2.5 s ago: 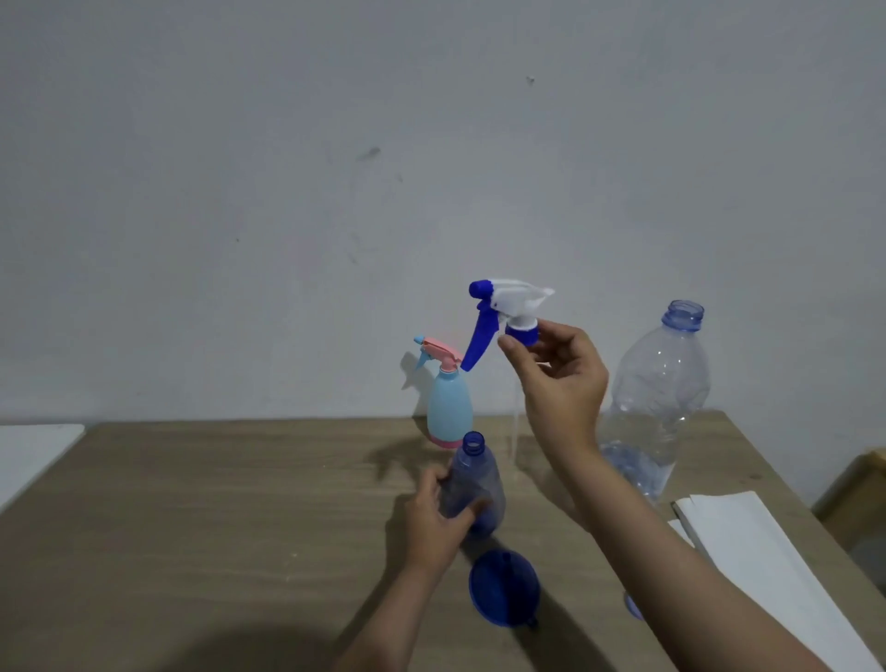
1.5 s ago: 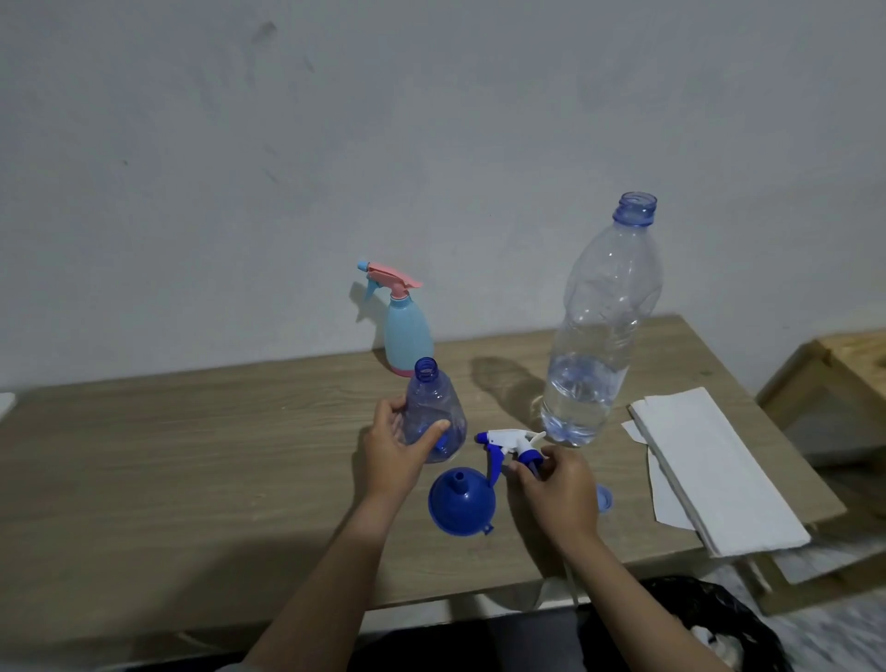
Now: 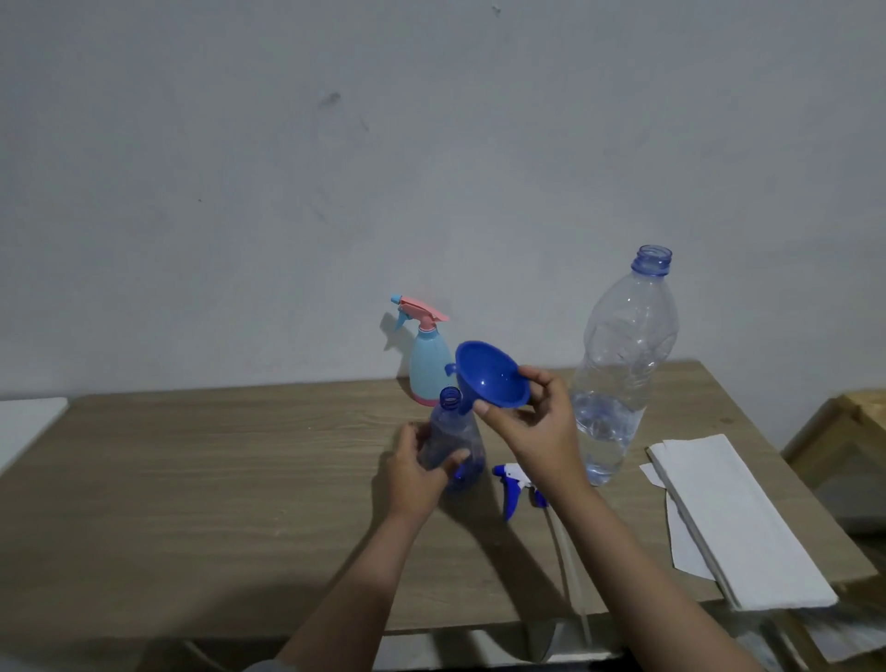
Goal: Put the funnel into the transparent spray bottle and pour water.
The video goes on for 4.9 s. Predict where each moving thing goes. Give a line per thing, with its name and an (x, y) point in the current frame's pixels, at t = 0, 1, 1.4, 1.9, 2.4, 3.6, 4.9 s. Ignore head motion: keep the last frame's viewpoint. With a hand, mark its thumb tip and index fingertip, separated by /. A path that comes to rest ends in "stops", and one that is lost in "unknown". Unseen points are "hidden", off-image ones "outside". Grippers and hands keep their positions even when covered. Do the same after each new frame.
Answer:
blue funnel: (490, 377) (449, 375) stops
large clear water bottle: (623, 367) (623, 367) (623, 367) (619, 371) (600, 370) (642, 464) (652, 449)
left hand: (470, 454)/(440, 433) (471, 449)/(428, 420) (479, 393)/(412, 347) (480, 388)/(434, 351) (477, 388)/(431, 351) (473, 401)/(431, 354) (474, 400)/(429, 354)
right hand: (475, 409)/(512, 372) (446, 408)/(484, 346) (594, 382)/(688, 350) (575, 369)/(664, 308) (545, 381)/(622, 262) (571, 462)/(521, 353) (587, 454)/(521, 347)

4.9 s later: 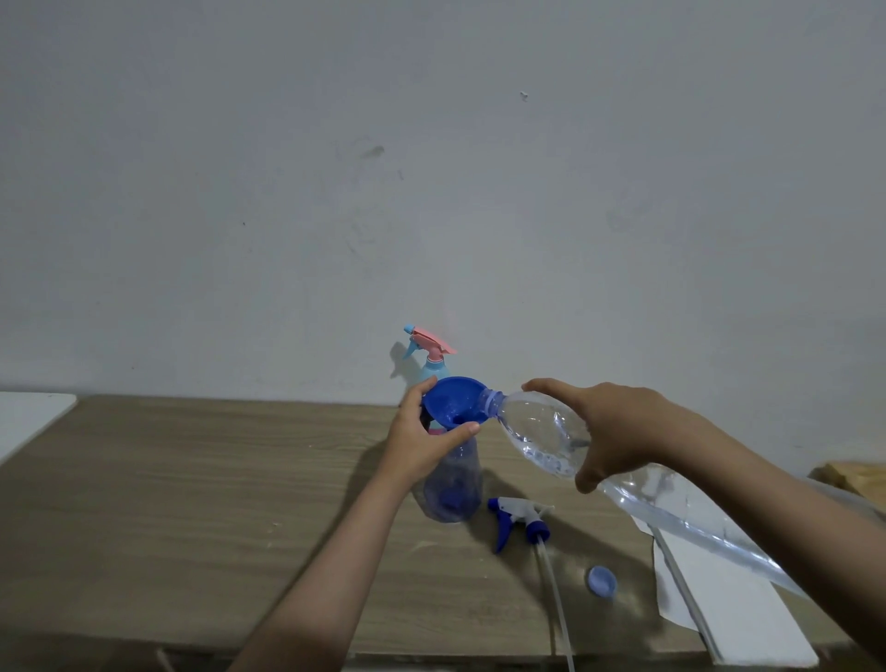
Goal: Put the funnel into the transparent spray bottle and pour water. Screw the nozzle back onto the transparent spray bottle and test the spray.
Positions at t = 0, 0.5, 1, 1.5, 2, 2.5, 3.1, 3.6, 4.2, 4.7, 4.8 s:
white and blue spray nozzle: (516, 514) (516, 514) (516, 514) (516, 514) (516, 514) (516, 514) (516, 514) (516, 514) (516, 514) (514, 511) (511, 497)
transparent blue spray bottle: (451, 481) (452, 481) (452, 481) (455, 480) (459, 478) (457, 476) (454, 477) (422, 482) (416, 483) stops
blue funnel: (455, 402) (456, 401) (455, 401) (457, 402) (457, 402) (456, 404) (449, 393) (487, 509) (456, 582) stops
large clear water bottle: (640, 482) (641, 481) (639, 484) (620, 439) (613, 410) stops
left hand: (477, 426)/(438, 380) (478, 426)/(439, 379) (476, 426)/(437, 381) (475, 426)/(438, 381) (476, 426)/(439, 382) (473, 431)/(410, 365) (470, 468)/(447, 441) (441, 485)/(423, 458) (437, 483)/(421, 456) stops
right hand: (580, 483)/(525, 379) (580, 484)/(525, 378) (575, 482)/(524, 377) (562, 427)/(587, 310) (582, 400)/(662, 336) (542, 410)/(628, 366) (443, 424)/(434, 360) (455, 520)/(505, 496) (436, 592)/(476, 566) (523, 527)/(529, 516) (518, 511)/(534, 486)

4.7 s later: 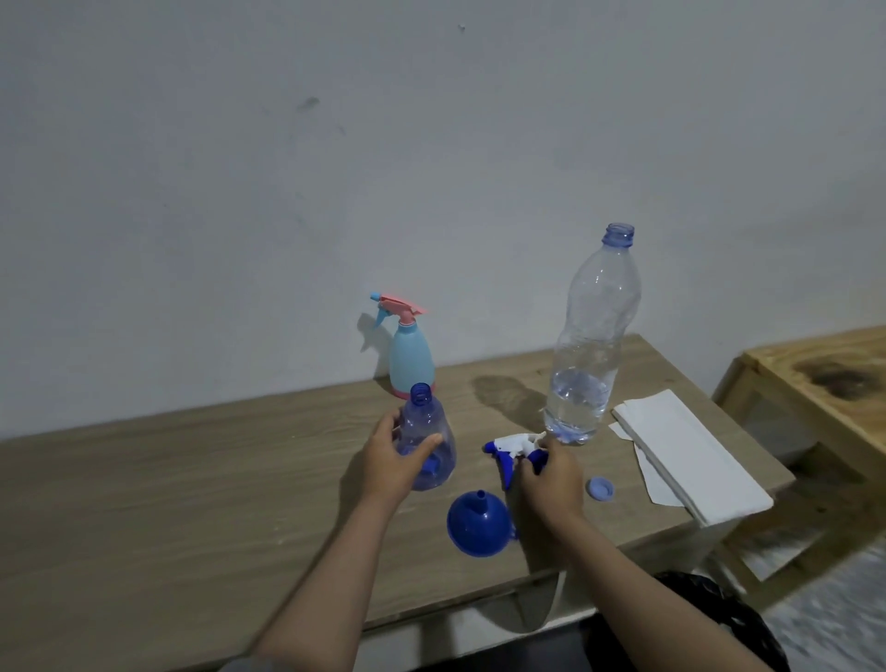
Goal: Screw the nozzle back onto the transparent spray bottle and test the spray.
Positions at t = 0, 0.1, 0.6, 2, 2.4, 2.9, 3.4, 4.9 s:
white and blue spray nozzle: (514, 449) (510, 436) (491, 280) (411, 360) (410, 365) (413, 368) (425, 367) (425, 367)
left hand: (441, 436)/(418, 415) (441, 437)/(417, 415) (439, 439)/(415, 417) (438, 438)/(411, 411) (436, 436)/(408, 409) (435, 437)/(408, 410) (436, 438)/(411, 413) (416, 430)/(414, 421)
right hand: (527, 460)/(530, 450) (521, 447)/(530, 421) (490, 313)/(522, 280) (403, 393)/(427, 378) (413, 401)/(416, 377) (418, 402)/(421, 381) (411, 408)/(422, 381) (407, 404)/(442, 374)

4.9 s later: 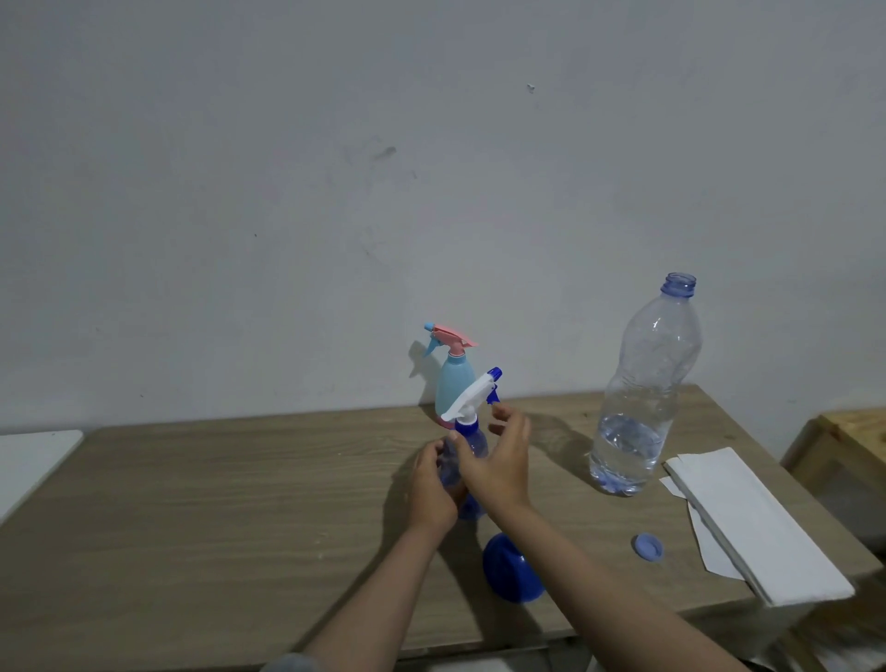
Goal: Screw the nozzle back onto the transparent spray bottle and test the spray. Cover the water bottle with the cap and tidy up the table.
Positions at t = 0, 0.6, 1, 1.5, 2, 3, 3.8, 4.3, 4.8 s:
white and blue spray nozzle: (472, 399) (415, 397) (371, 534) (373, 548) (366, 476) (342, 346) (358, 335) stops
transparent blue spray bottle: (462, 468) (421, 508) (457, 663) (464, 670) (429, 601) (373, 414) (382, 396) stops
left hand: (458, 461)/(457, 451) (334, 532)/(308, 511) (254, 605)/(214, 587) (262, 625)/(215, 609) (306, 576)/(261, 554) (384, 424)/(354, 406) (384, 400)/(365, 391) (451, 423)/(405, 405) (675, 426)/(590, 371)
right hand: (453, 434)/(488, 407) (392, 405)/(397, 408) (360, 556)/(360, 581) (352, 571)/(347, 544) (343, 487)/(356, 513) (353, 343)/(350, 336) (369, 344)/(367, 324) (472, 430)/(473, 411) (645, 564)/(636, 524)

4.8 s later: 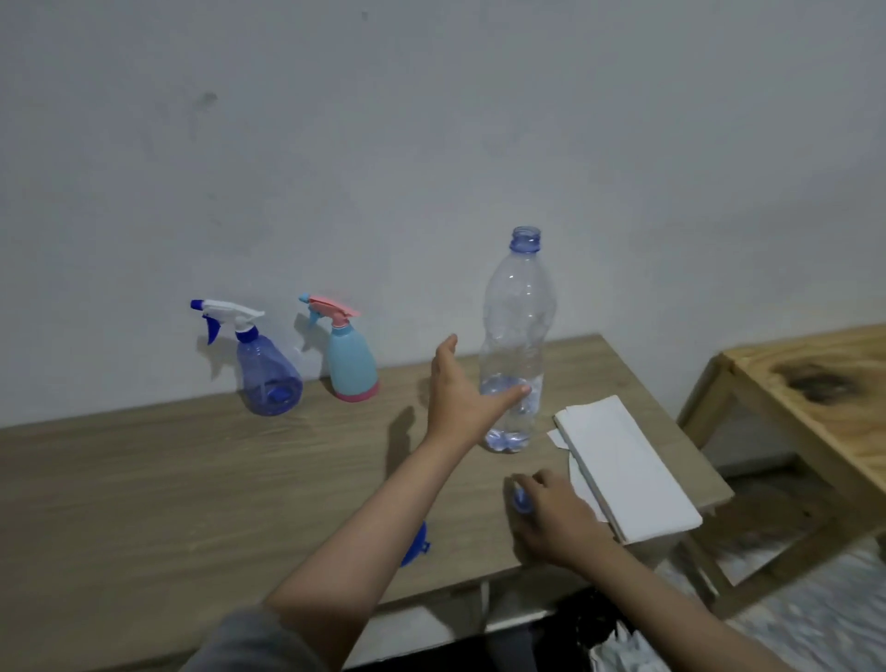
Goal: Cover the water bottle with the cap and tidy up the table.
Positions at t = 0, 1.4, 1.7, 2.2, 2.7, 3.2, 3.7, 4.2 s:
blue funnel: (414, 545) (414, 545) (414, 545) (414, 545) (414, 545) (414, 545) (403, 474) (430, 368)
large clear water bottle: (516, 339) (516, 342) (517, 343) (517, 343) (520, 342) (517, 342) (507, 325) (482, 269)
light blue bottle cap: (522, 497) (542, 232) (540, 232) (539, 235) (538, 236) (526, 240) (515, 230) (482, 184)
left hand: (527, 387)/(454, 336) (543, 335)/(491, 319) (542, 336)/(491, 320) (541, 336)/(489, 321) (544, 338)/(487, 319) (453, 504)/(384, 459) (423, 481)/(388, 454) (437, 379)/(417, 355)
right hand: (515, 518)/(514, 480) (512, 233)/(510, 221) (507, 234)/(507, 227) (504, 235)/(512, 230) (502, 238)/(517, 232) (489, 400)/(530, 348) (479, 404)/(513, 377) (458, 339)/(492, 309)

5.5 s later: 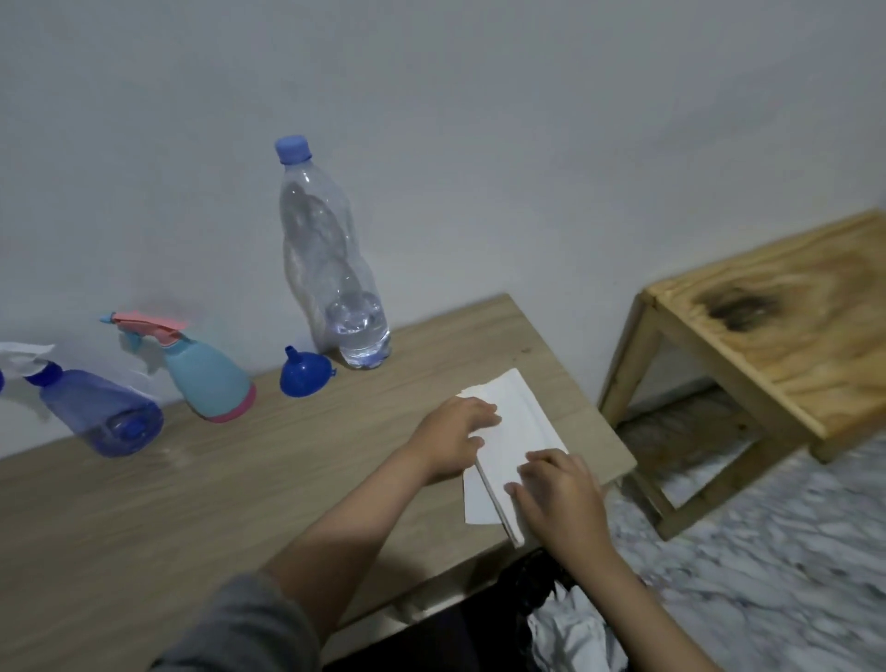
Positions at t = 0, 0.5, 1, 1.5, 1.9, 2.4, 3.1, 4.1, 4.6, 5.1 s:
white paper towel sheet: (515, 432) (515, 432) (515, 432) (525, 437) (518, 417) (543, 412) (567, 385) (545, 394) (515, 385) (335, 441)
left hand: (478, 437)/(494, 416) (465, 423)/(488, 415) (466, 428)/(483, 420) (488, 425)/(493, 422) (489, 387)/(494, 385) (487, 301)/(493, 298) (489, 248)/(505, 251) (464, 271)/(476, 272) (434, 279)/(444, 279) (210, 418)/(221, 411)
right hand: (511, 490)/(521, 482) (503, 488)/(520, 480) (517, 518)/(525, 519) (515, 497)/(532, 486) (545, 442)/(546, 440) (605, 353)/(611, 331) (660, 323)/(636, 300) (614, 316)/(591, 309) (579, 328)/(563, 384) (260, 520)/(241, 492)

